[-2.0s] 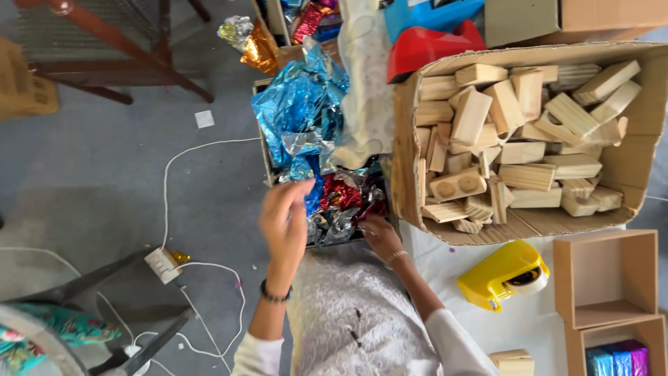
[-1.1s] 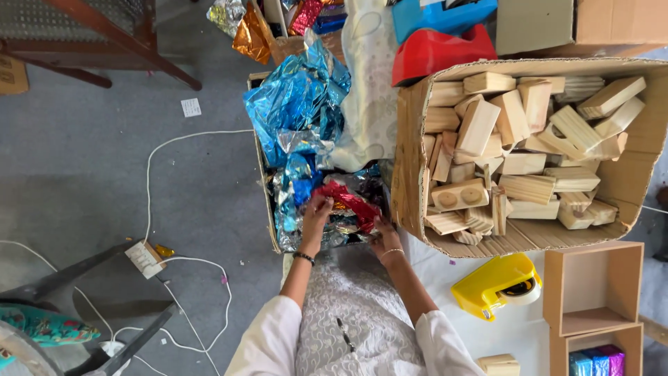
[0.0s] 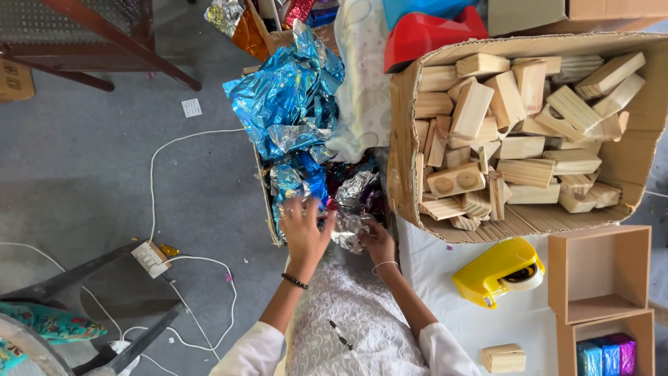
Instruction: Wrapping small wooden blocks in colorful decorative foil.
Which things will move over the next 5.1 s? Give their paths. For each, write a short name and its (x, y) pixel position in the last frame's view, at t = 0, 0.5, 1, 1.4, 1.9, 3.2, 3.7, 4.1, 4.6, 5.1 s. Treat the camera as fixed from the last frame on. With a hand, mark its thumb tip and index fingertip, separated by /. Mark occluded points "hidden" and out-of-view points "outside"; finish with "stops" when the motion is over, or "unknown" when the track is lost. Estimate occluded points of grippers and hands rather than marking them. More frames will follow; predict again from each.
purple foil piece: hidden hidden hidden hidden (337, 177) (356, 210) (360, 224) (380, 277) (348, 251) (318, 255)
crumpled light blue foil piece: (296, 183) (290, 202) (321, 209) (310, 221) (310, 215) (285, 213) (267, 206) stops
left hand: (336, 212)/(322, 207) (312, 224)/(301, 219) (325, 236)/(323, 225) (349, 230)/(343, 214) (352, 226)/(350, 213) (335, 229)/(329, 206) (339, 194)/(334, 199) (303, 185)/(297, 190) (329, 197)/(311, 165) (312, 197)/(306, 177)
right hand: (360, 231)/(362, 220) (341, 248)/(329, 233) (348, 239)/(337, 224) (353, 251)/(350, 243) (349, 201)/(345, 197) (376, 214)/(372, 216) (377, 226)/(376, 226) (402, 276)/(396, 274) (357, 241)/(365, 211) (330, 240)/(327, 211)

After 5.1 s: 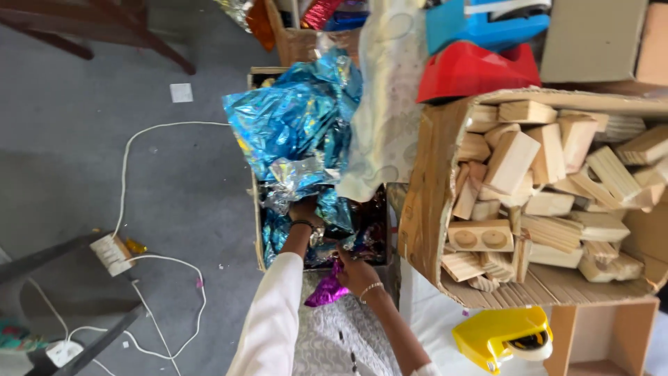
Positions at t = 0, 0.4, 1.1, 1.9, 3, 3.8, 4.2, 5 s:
purple foil piece: (328, 288) (340, 285) (328, 246) (356, 280) (403, 309) outside outside outside
left hand: (321, 216)/(316, 193) (327, 204)/(315, 177) (334, 205)/(335, 194) (333, 191)/(334, 180) (407, 293)/(405, 289) (494, 372)/(494, 366) outside outside
right hand: (341, 272)/(339, 240) (358, 283)/(366, 251) (336, 228)/(336, 206) (370, 281)/(373, 264) (421, 332)/(427, 328) outside outside outside

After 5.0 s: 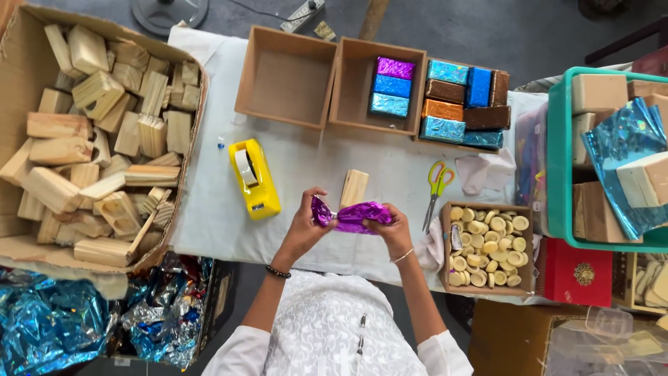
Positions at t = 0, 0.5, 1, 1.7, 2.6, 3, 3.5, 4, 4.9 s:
purple foil piece: (352, 215) (328, 223) (282, 259) (197, 276) hidden hidden hidden (210, 272) (210, 272)
light blue foil sheet: hidden hidden hidden hidden hidden hidden (118, 271) (124, 296) (223, 261)
left hand: (337, 226)/(322, 194) (292, 227)/(286, 209) (287, 259)/(272, 237) (184, 295)/(178, 283) (145, 292)/(146, 289) (137, 266)/(136, 259) (89, 267)/(91, 260) (87, 299)/(87, 285) (220, 263)/(223, 241)
right hand: (365, 224)/(372, 216) (355, 242)/(352, 237) (286, 254)/(271, 255) (203, 268)/(197, 272) (212, 263)/(205, 255) (206, 262)/(192, 252) (209, 285)/(196, 275) (171, 284)/(168, 283) (254, 247)/(257, 236)

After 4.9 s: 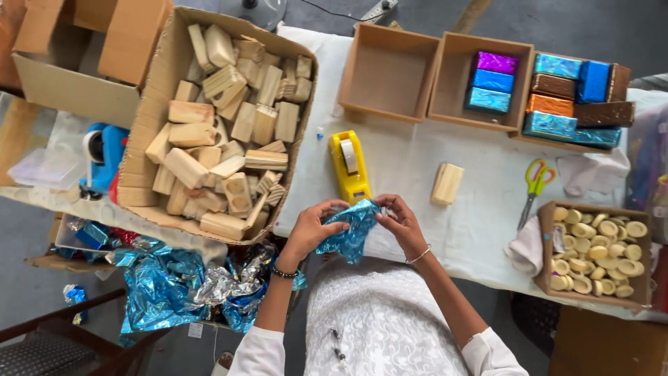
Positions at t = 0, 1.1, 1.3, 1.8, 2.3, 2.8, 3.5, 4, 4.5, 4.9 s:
light blue foil sheet: (349, 228) (488, 209) (492, 207) (455, 172) (466, 171) (471, 190) (446, 189) (459, 178) (459, 159) (473, 162)
small blue foil scrap: hidden hidden hidden outside (642, 185) outside outside (653, 133) outside outside
left hand: (349, 228)/(348, 208) (485, 193)/(481, 183) (481, 187)/(478, 179) (437, 156)/(437, 150) (445, 162)/(450, 153) (457, 173)/(461, 171) (436, 176)/(444, 167) (445, 163)/(450, 155) (438, 147)/(442, 138) (450, 149)/(454, 140)
right hand: (377, 216)/(379, 206) (504, 214)/(512, 207) (510, 215)/(518, 209) (598, 222)/(597, 221) (559, 200)/(563, 190) (512, 171)/(508, 168) (500, 185)/(498, 156) (534, 168)/(533, 159) (589, 221)/(615, 195) (522, 169)/(516, 157)

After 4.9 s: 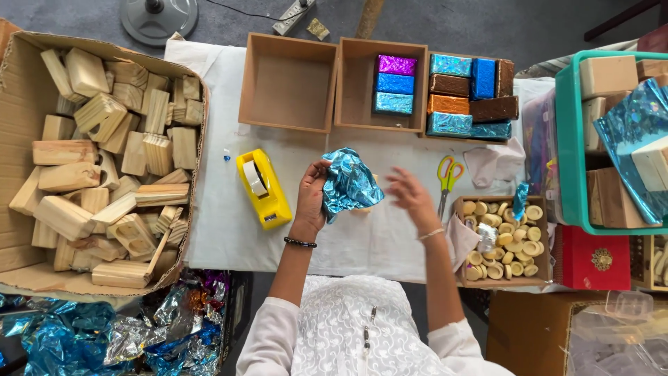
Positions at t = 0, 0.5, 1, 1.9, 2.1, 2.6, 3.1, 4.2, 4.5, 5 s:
light blue foil sheet: (350, 183) (360, 191) (362, 192) (360, 188) (361, 197) (381, 196) (363, 186) (360, 190) (358, 207) (357, 201)
left hand: (326, 171)/(329, 163) (352, 213)/(342, 182) (329, 194)/(332, 192) (330, 174)/(327, 171) (340, 188)/(321, 170) (362, 208)/(366, 176) (352, 182)/(351, 197) (331, 182)/(342, 179) stops
right hand: (396, 185)/(393, 172) (385, 176)/(385, 176) (401, 177)/(401, 173) (401, 183)/(401, 179) (402, 181)/(398, 178) (398, 181)/(400, 177) (374, 188)/(378, 178) (378, 188)/(396, 169) (383, 186)/(406, 165) (361, 195)/(364, 190)

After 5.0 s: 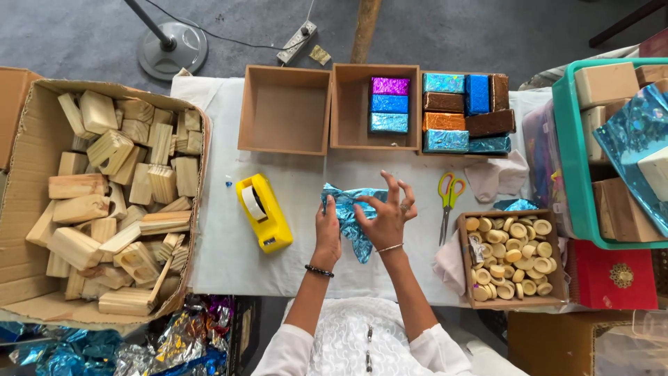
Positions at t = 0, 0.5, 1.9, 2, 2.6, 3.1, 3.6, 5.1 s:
light blue foil sheet: (354, 214) (362, 209) (324, 207) (325, 208) (341, 218) (337, 218) stops
left hand: (328, 196)/(339, 195) (336, 201)/(346, 198) (287, 196)/(298, 192) (287, 196)/(299, 193) (304, 199)/(316, 198) (308, 200)/(320, 197) (309, 198)/(321, 201) (305, 197)/(316, 201)
right hand: (357, 208)/(360, 204) (360, 208)/(364, 204) (506, 229)/(511, 229) (511, 234)/(516, 233) (394, 206)/(395, 191) (350, 228)/(345, 223) (354, 230)/(348, 223) (355, 231)/(349, 224)

